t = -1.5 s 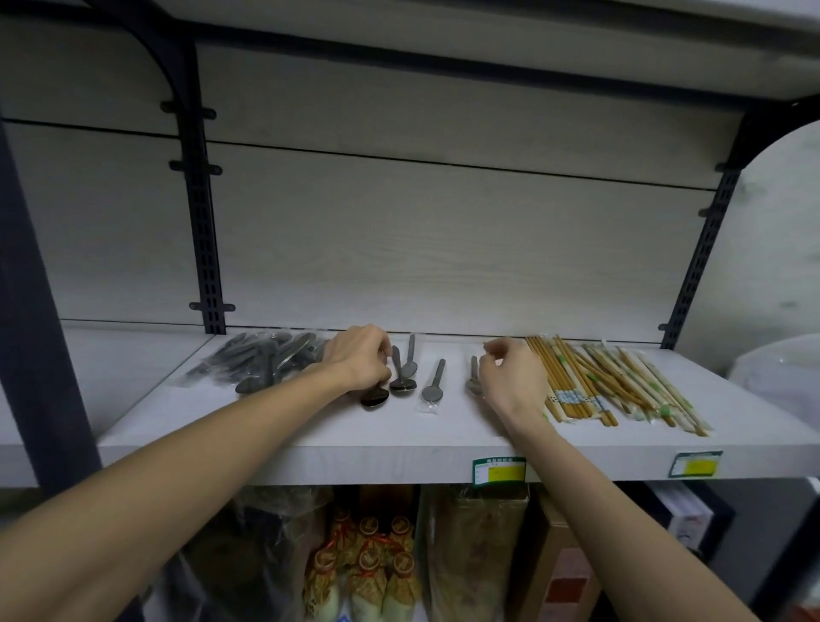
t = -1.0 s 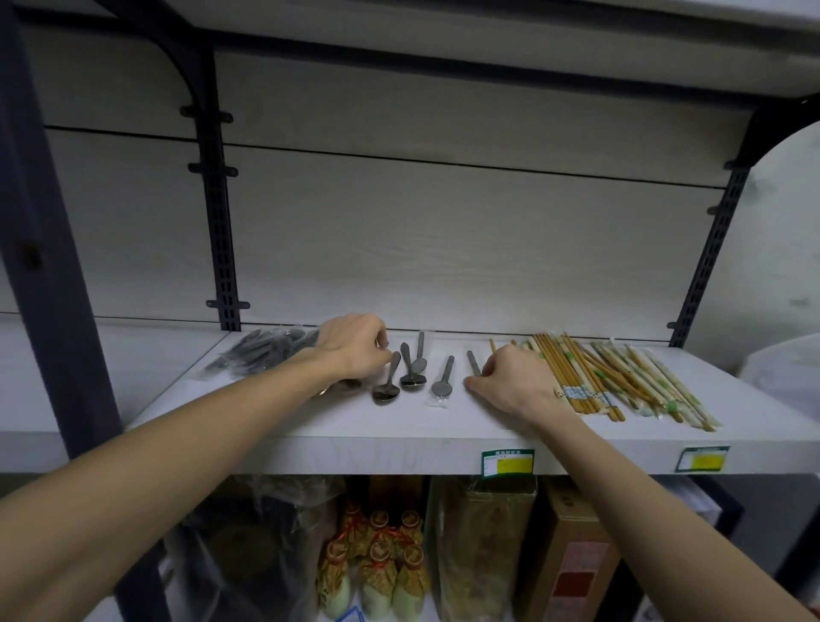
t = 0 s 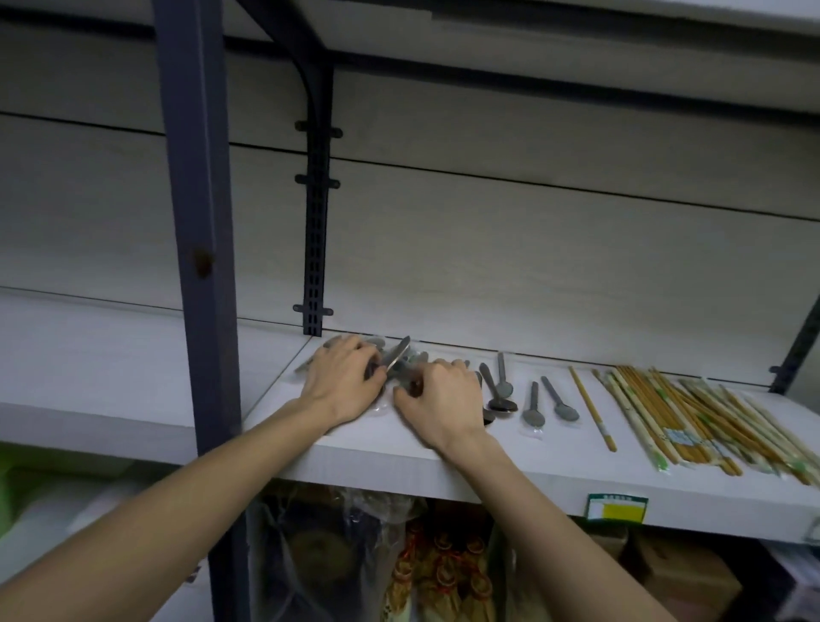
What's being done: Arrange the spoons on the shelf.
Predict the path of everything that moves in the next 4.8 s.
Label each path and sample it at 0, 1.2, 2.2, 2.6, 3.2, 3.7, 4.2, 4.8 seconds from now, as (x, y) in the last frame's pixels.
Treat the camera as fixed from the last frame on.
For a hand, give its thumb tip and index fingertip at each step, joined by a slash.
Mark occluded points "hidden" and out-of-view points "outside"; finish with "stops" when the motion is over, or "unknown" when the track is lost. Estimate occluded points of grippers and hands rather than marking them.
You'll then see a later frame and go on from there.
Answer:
large dark metal spoon: hidden (473, 372) (525, 351) (489, 371) (502, 372) (483, 384) (482, 398) (481, 401)
left hand: (385, 366)/(380, 365) (410, 353)/(390, 356) (490, 379)/(472, 384) (465, 376)/(464, 389) (483, 381)/(490, 394) (464, 383)/(466, 393) (460, 393)/(462, 391) (486, 406)/(480, 403)
right hand: (404, 384)/(418, 386) (506, 373)/(494, 375) (560, 369)/(542, 359) (516, 375)/(495, 369) (541, 381)/(513, 373) (519, 378)/(504, 389) (512, 378)/(492, 380) (499, 388)/(490, 399)

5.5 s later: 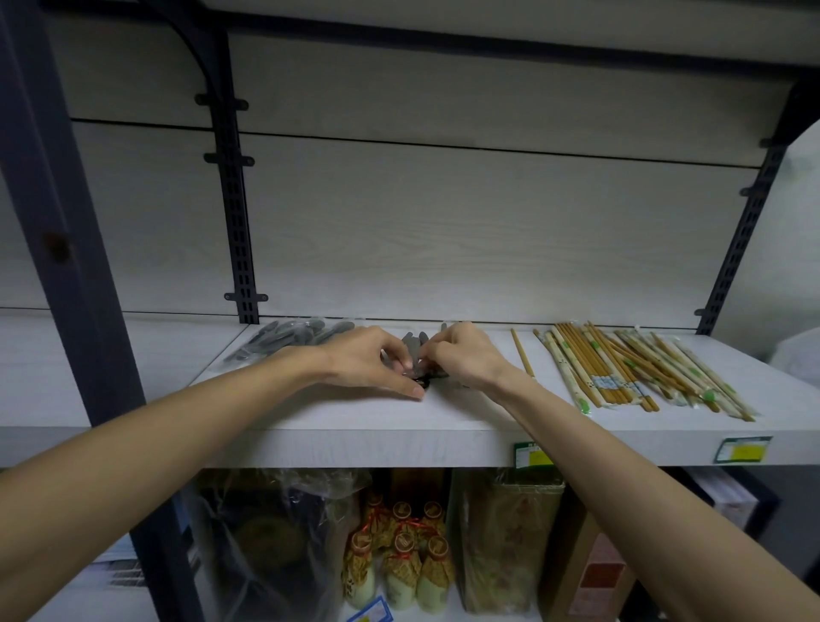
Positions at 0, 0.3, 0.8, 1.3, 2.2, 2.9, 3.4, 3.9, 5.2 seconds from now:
large dark metal spoon: (414, 359) (415, 360) (414, 355) (416, 357) (415, 377) stops
large dark metal spoon: (427, 362) (427, 361) (433, 365) (436, 372) (443, 376) stops
small wrapped spoon: (444, 339) (444, 339) (444, 339) (444, 339) (470, 349) (481, 351) (409, 305) hidden hidden
small wrapped spoon: (470, 370) (470, 370) (470, 370) (470, 370) (478, 358) (486, 359) (449, 328) hidden hidden
small wrapped spoon: (501, 364) (501, 364) (501, 364) (501, 364) hidden hidden (438, 305) hidden hidden
left hand: (423, 392)/(411, 372) (424, 386)/(412, 373) (427, 383)/(414, 372) (429, 390)/(409, 380) (457, 356)/(448, 346) (477, 354)/(464, 353) (406, 309)/(404, 302) (326, 329)/(309, 336) (399, 350)/(396, 335)
right hand: (434, 352)/(431, 367) (434, 355)/(432, 373) (447, 384)/(436, 375) (449, 392)/(444, 382) (473, 366)/(491, 355) (475, 369)/(495, 360) (438, 330)/(442, 327) (343, 327)/(362, 337) (405, 359)/(414, 359)

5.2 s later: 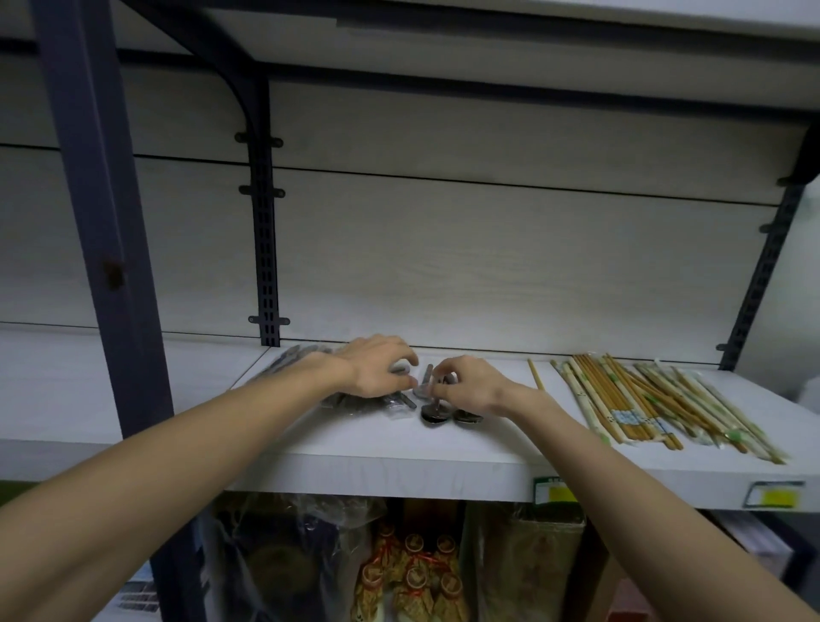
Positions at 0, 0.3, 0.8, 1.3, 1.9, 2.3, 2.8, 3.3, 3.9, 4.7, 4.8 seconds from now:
large dark metal spoon: (436, 408) (436, 408) (439, 415) (473, 415) stops
large dark metal spoon: (465, 414) (465, 414) (464, 405) (497, 407) (508, 409) stops
small wrapped spoon: hidden hidden hidden hidden (399, 382) (399, 382) (399, 382) (387, 387) (438, 339) (415, 374) (413, 376)
left hand: (417, 378)/(414, 362) (442, 394)/(440, 390) (459, 408)/(440, 410) (485, 430)/(467, 413) (420, 375)/(404, 364) (368, 380)/(375, 356) (354, 378)/(341, 367) (349, 374)/(354, 340) (379, 367)/(353, 365) (391, 352)/(380, 351) (378, 354)/(367, 350)
right hand: (423, 387)/(432, 387) (463, 385)/(461, 376) (461, 411)/(479, 417) (497, 410)/(513, 415) (442, 381)/(451, 385) (416, 376)/(419, 379) (402, 393)/(413, 397) (392, 405)/(415, 412) (466, 335)/(462, 338) (423, 339)/(438, 346) (423, 330)/(435, 335)

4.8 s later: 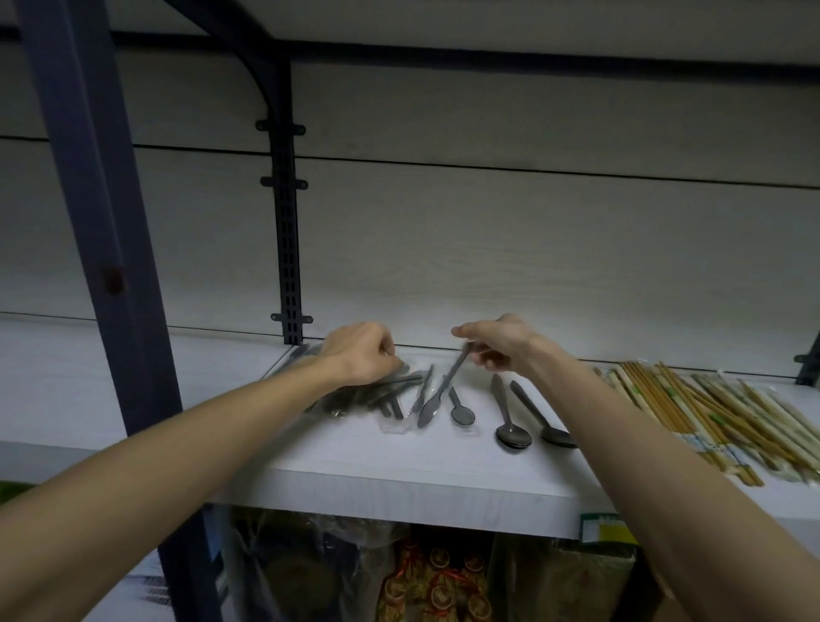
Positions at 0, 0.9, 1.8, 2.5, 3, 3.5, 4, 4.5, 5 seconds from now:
small wrapped spoon: (443, 387) (424, 406) stops
small wrapped spoon: hidden (388, 371) (391, 333) (405, 356) (431, 388) hidden hidden hidden hidden
small wrapped spoon: hidden (409, 377) (433, 318) (466, 363) (460, 401) hidden hidden hidden hidden
small wrapped spoon: hidden hidden hidden hidden hidden hidden (337, 379) (338, 357) (404, 354)
small wrapped spoon: hidden hidden hidden hidden hidden hidden (371, 368) (377, 349) (445, 338)
left hand: (405, 359)/(393, 354) (385, 375)/(376, 373) (393, 316)/(399, 321) (432, 353)/(424, 342) (429, 353)/(426, 362) (360, 377)/(339, 373) (350, 372)/(329, 375) (352, 354)/(347, 355) (418, 349)/(412, 344)
right hand: (454, 334)/(466, 339) (419, 377)/(417, 362) (454, 331)/(444, 331) (476, 358)/(467, 363) (470, 373)/(473, 381) (400, 364)/(403, 363) (399, 380)/(377, 386) (385, 346)/(379, 347) (459, 326)/(448, 335)

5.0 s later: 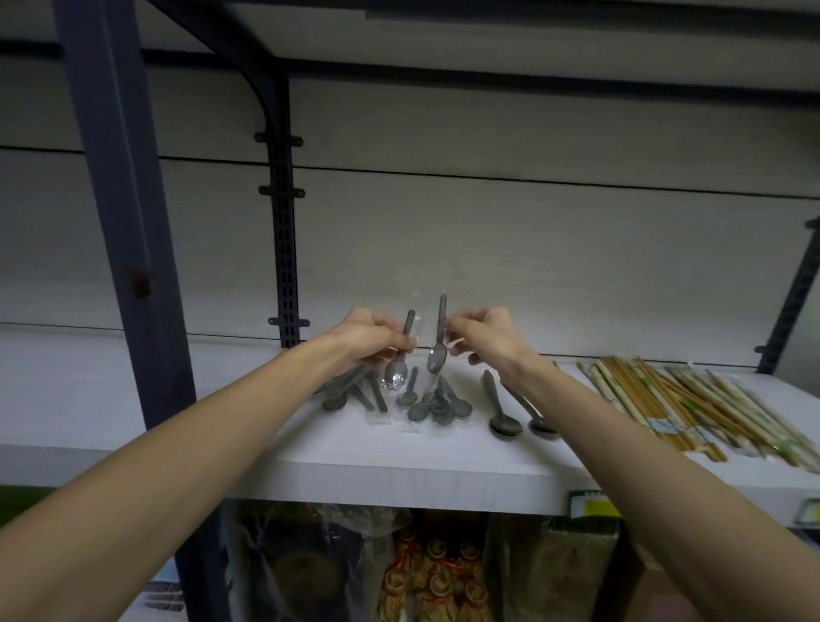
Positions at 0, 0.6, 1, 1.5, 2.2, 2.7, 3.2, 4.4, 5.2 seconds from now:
pair of wrapped spoons: hidden (375, 387) (368, 383) (359, 378) (364, 399) (378, 404) (376, 404) (473, 326) (421, 336)
few wrapped spoons: hidden hidden hidden (337, 374) (329, 378) (330, 386) (310, 361) (370, 367) (371, 364)
left hand: (414, 347)/(408, 343) (357, 375)/(339, 379) (327, 373)/(318, 378) (351, 367)/(325, 380) (334, 384)/(325, 380) (346, 405)/(333, 388) (315, 369)/(316, 370) (371, 377)/(372, 374) (375, 375)/(372, 378)
right hand: (453, 325)/(443, 333) (392, 364)/(395, 370) (341, 392)/(382, 380) (354, 371)/(376, 378) (356, 407)/(375, 392) (365, 405)/(382, 392) (367, 410)/(382, 399) (464, 327)/(485, 330) (397, 348)/(415, 354)

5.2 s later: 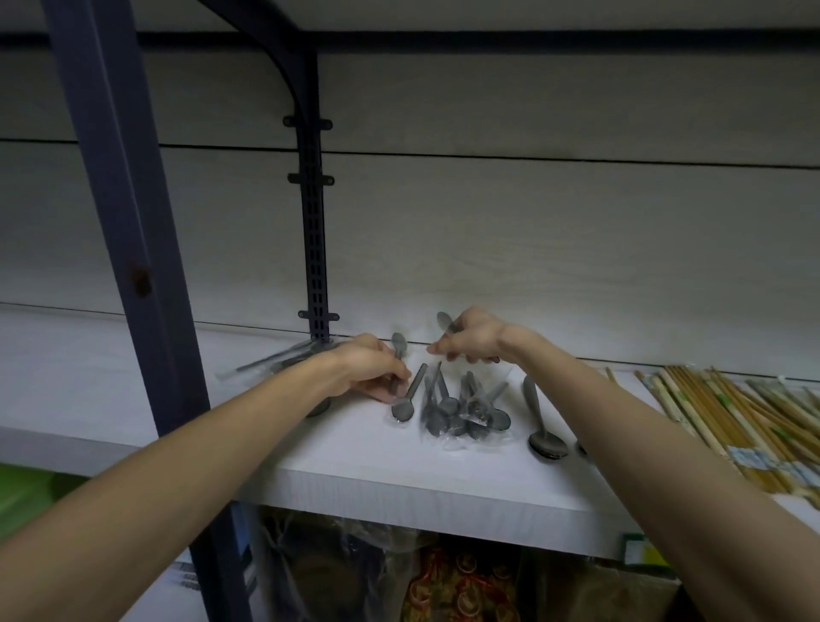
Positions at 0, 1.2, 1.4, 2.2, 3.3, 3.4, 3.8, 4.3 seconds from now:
pair of wrapped spoons: (455, 336) (472, 394) hidden hidden hidden hidden hidden hidden
few wrapped spoons: (398, 365) (420, 370) (418, 367) hidden (408, 390) (408, 390) (408, 390) hidden
small wrapped spoon: hidden hidden hidden (387, 355) (398, 323) (420, 315) (432, 377) hidden
bundle of long wrapped spoons: (288, 359) (288, 359) (288, 359) (318, 376) (319, 344) (325, 338) (359, 342) (386, 356)
left hand: (404, 376)/(399, 380) (389, 342)/(421, 351) (394, 350)/(425, 336) (361, 384)/(315, 355) (350, 335)/(327, 338) (351, 330)/(331, 334) (377, 350)/(374, 336) (388, 372)/(384, 352)
right hand: (428, 348)/(447, 355) (477, 375)/(457, 372) (483, 388)/(453, 385) (399, 356)/(398, 351) (425, 315)/(409, 314) (442, 317)/(428, 310) (432, 335)/(448, 328) (442, 338)/(443, 330)

